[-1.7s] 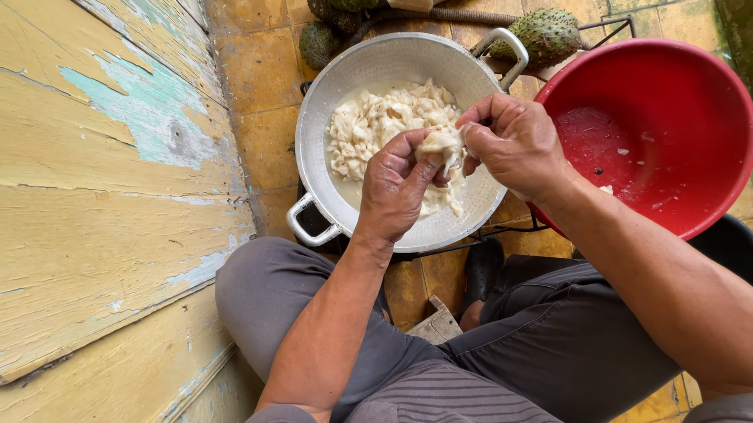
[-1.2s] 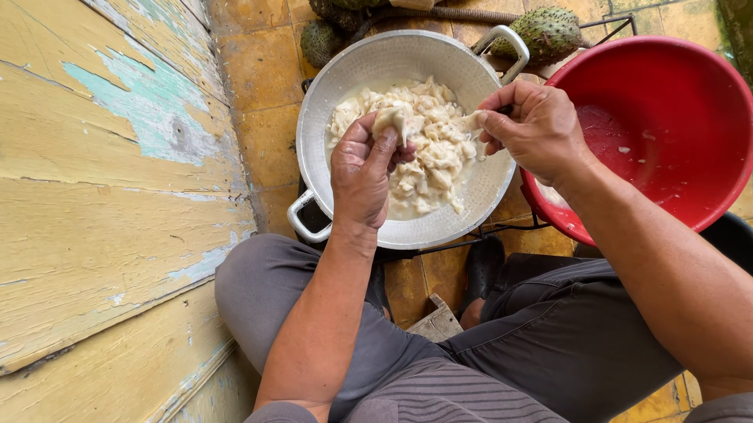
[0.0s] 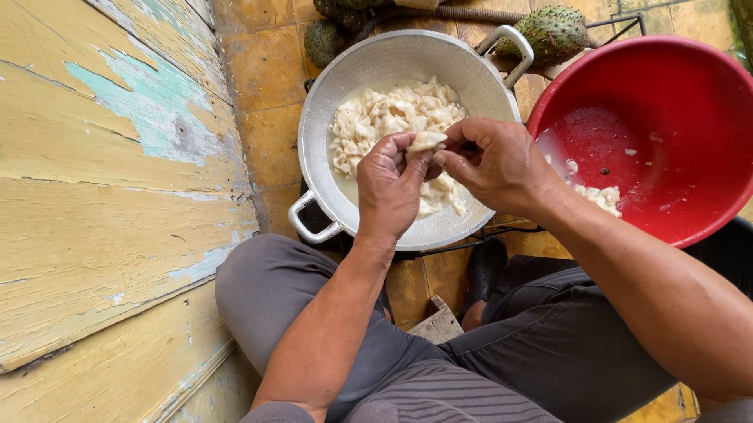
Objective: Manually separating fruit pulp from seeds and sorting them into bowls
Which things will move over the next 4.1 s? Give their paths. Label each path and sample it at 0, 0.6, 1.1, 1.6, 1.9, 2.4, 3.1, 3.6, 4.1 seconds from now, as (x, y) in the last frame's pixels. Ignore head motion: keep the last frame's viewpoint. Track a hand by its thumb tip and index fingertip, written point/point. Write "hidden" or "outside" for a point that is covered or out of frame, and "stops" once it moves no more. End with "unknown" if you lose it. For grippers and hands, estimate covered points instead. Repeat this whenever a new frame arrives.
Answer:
clump of white soursop pulp: (426, 142) (430, 149) (402, 131) (406, 130) (386, 123) (396, 126) (426, 145) (425, 147) (411, 139)
left hand: (427, 146)/(423, 133) (440, 156)/(433, 141) (408, 146)/(400, 132) (400, 138)/(391, 130) (382, 132)/(377, 121) (387, 132)/(387, 128) (427, 144)/(427, 140) (424, 146)/(423, 143) (399, 140)/(405, 118)
right hand: (443, 156)/(445, 148) (449, 156)/(448, 155) (485, 136)/(475, 133) (482, 135)/(456, 125) (477, 123)/(467, 117) (453, 140)/(446, 145) (443, 145)/(443, 133) (446, 146)/(446, 142) (462, 123)/(455, 128)

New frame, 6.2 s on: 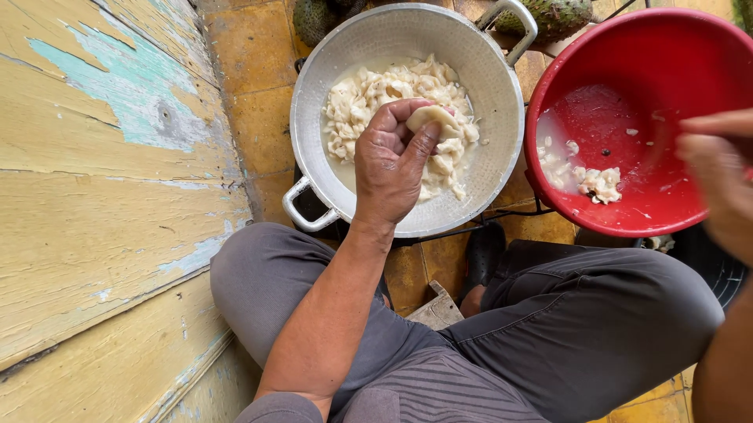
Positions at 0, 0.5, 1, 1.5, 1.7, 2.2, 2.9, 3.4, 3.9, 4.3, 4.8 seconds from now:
clump of white soursop pulp: (432, 120) (431, 130) (430, 136) (440, 145) (441, 143) (432, 137) (425, 141) (426, 138) (428, 143) (426, 144) (427, 149)
left hand: (439, 132)/(429, 109) (447, 138)/(445, 117) (444, 140)/(442, 127) (457, 147)/(449, 137) (456, 146)/(449, 135) (451, 141)/(441, 120) (451, 146)/(438, 133) (451, 142)/(442, 126) (456, 144)/(443, 133) (445, 145)/(444, 142) (442, 149)/(444, 144)
right hand: (645, 130)/(653, 117) (454, 126)/(450, 117) (452, 141)/(455, 135) (469, 133)/(465, 137) (474, 130)/(467, 135) (493, 125)/(479, 116) (461, 139)/(459, 129) (469, 128)/(461, 122) (461, 141)/(444, 124) (467, 141)/(454, 132) (456, 142)/(459, 137)

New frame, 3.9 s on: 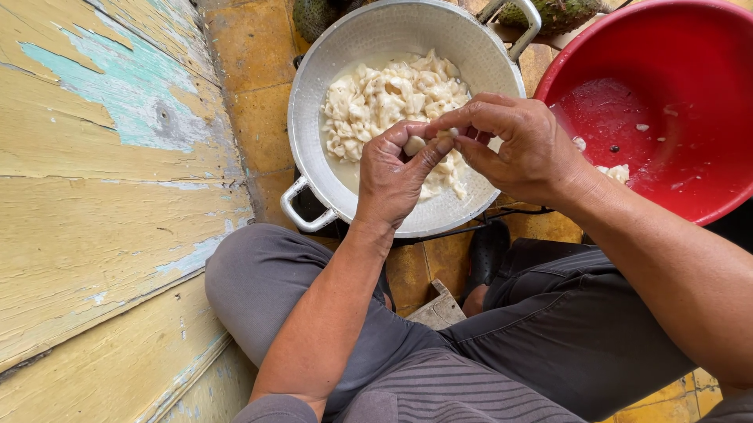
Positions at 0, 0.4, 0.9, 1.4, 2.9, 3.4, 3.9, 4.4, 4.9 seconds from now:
clump of white soursop pulp: (424, 143) (422, 144) (423, 149) (426, 151) (404, 137) (422, 119) (433, 128) (428, 130) (445, 152)
left hand: (452, 144)/(439, 132) (442, 144)/(441, 141) (438, 149)/(440, 144) (439, 150)/(439, 143) (410, 145)/(404, 117) (432, 129)/(425, 103) (431, 138)/(425, 118) (428, 135)/(427, 111) (445, 142)/(449, 149)
right hand: (458, 141)/(440, 124) (463, 140)/(450, 131) (453, 141)/(456, 135) (452, 135)/(462, 134) unknown

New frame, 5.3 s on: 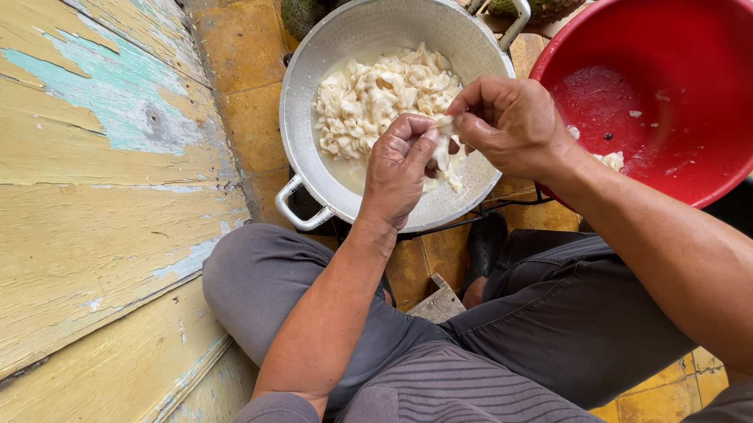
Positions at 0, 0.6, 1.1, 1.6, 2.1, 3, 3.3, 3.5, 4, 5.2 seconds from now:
clump of white soursop pulp: (440, 139) (444, 141) (436, 132) (436, 130) (433, 133) (440, 134) (433, 123) (425, 123) (428, 118) (420, 114)
left hand: (434, 136)/(439, 133) (435, 140)/(445, 128) (427, 136)/(423, 123) (421, 134)/(422, 116) (426, 133)/(420, 123) (443, 145)/(427, 133) (419, 135)/(410, 109) (417, 136)/(408, 109) (435, 129)/(421, 117) (415, 129)/(404, 102)
right hand: (461, 125)/(453, 118) (457, 127)/(455, 121) (472, 106)/(463, 108) (455, 137)/(440, 113) (455, 122)/(455, 133) (462, 125)/(455, 122) (464, 115)/(464, 104) (467, 106)/(460, 104) (448, 129)/(445, 114) (474, 108)/(458, 103)

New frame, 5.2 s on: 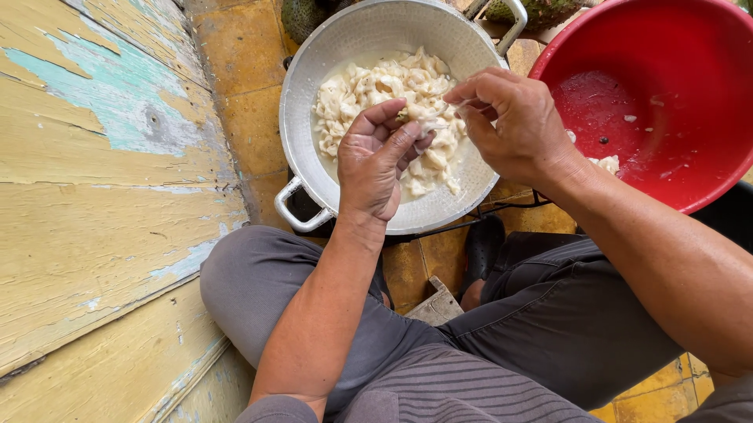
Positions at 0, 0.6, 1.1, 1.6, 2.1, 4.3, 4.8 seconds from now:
clump of white soursop pulp: (418, 116) (414, 119) (405, 113) (385, 102) (402, 114) (723, 150) hidden
left hand: (413, 131)/(401, 104) (402, 129)/(391, 105) (392, 126)/(382, 105) (377, 118)/(359, 90) (385, 112)/(359, 84) (363, 113)/(422, 83) (336, 123)/(410, 90)
right hand: (471, 110)/(455, 105) (427, 154)/(442, 113) (443, 128)/(436, 105) (470, 57)/(467, 60) (410, 129)/(379, 94) (729, 152)/(723, 136) (483, 130)/(484, 124)

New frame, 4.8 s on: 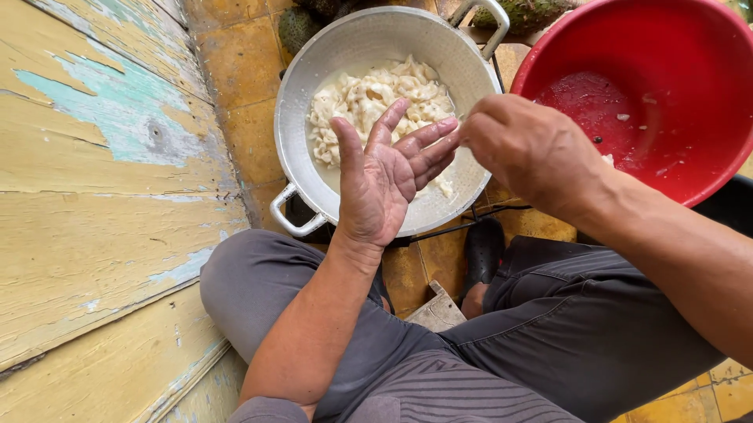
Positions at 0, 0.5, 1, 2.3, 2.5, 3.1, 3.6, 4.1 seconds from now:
clump of white soursop pulp: (606, 160) (606, 160) (606, 160) (613, 161) (636, 138) (448, 122) (438, 142) (442, 148)
left hand: (326, 130)/(404, 99) (402, 112)/(407, 105) (451, 183)/(428, 138) (457, 180)/(431, 129) (457, 177)/(433, 126) (462, 161)/(458, 137) (439, 152)/(436, 128) (436, 149)/(442, 137)
right hand: (476, 136)/(476, 130) (692, 241)/(705, 227) (751, 173)/outside (609, 169)/(605, 155) (638, 144)/(636, 129) (465, 125)/(459, 103) (462, 124)/(441, 99) (456, 135)/(447, 125)

